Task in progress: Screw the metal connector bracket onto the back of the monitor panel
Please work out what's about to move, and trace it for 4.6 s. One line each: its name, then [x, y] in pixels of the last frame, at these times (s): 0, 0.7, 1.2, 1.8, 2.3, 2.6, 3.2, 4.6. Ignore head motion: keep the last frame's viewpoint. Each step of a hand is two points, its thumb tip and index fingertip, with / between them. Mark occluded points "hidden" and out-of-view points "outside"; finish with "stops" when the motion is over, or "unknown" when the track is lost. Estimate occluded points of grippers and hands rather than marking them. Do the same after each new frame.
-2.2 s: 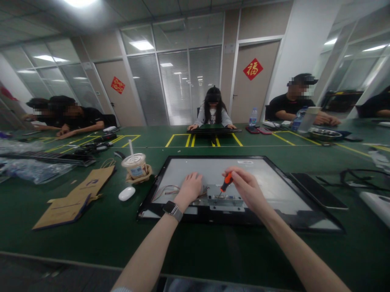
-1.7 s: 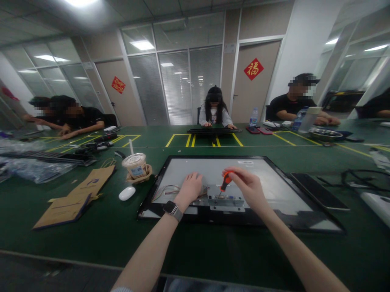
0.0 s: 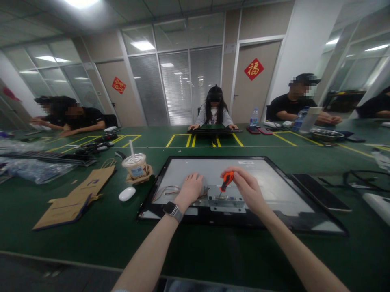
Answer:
orange and black screwdriver: [224, 185] [225, 184] [225, 183] [242, 179] [241, 181] stops
right hand: [233, 172]/[225, 173] [231, 173]/[222, 169] [231, 173]/[224, 167] [240, 168]/[242, 160] [238, 169]/[239, 163] [238, 169]/[239, 163] [242, 170]/[237, 164] [239, 170]/[235, 166]

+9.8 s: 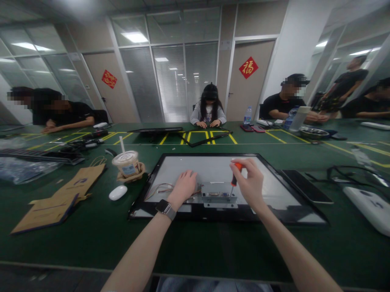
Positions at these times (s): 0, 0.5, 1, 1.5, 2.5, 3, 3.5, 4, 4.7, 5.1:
right hand: [232, 164]/[231, 163] [234, 165]/[231, 164] [233, 165]/[230, 165] [233, 165]/[230, 163] [236, 163]/[230, 163] [239, 162]/[232, 165] [239, 161]/[232, 166] [236, 162]/[232, 167] [241, 161]/[234, 163] [239, 160]/[232, 163]

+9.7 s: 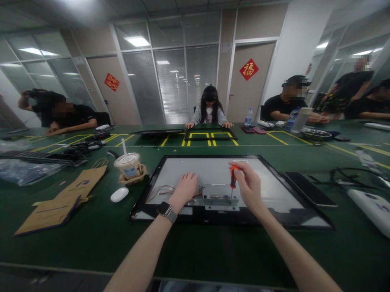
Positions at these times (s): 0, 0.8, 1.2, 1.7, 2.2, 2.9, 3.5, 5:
right hand: [235, 169]/[229, 166] [237, 165]/[232, 170] [236, 166]/[232, 169] [236, 165]/[230, 165] [239, 164]/[231, 166] [234, 166]/[231, 168] [234, 167]/[229, 164] [239, 167]/[235, 159]

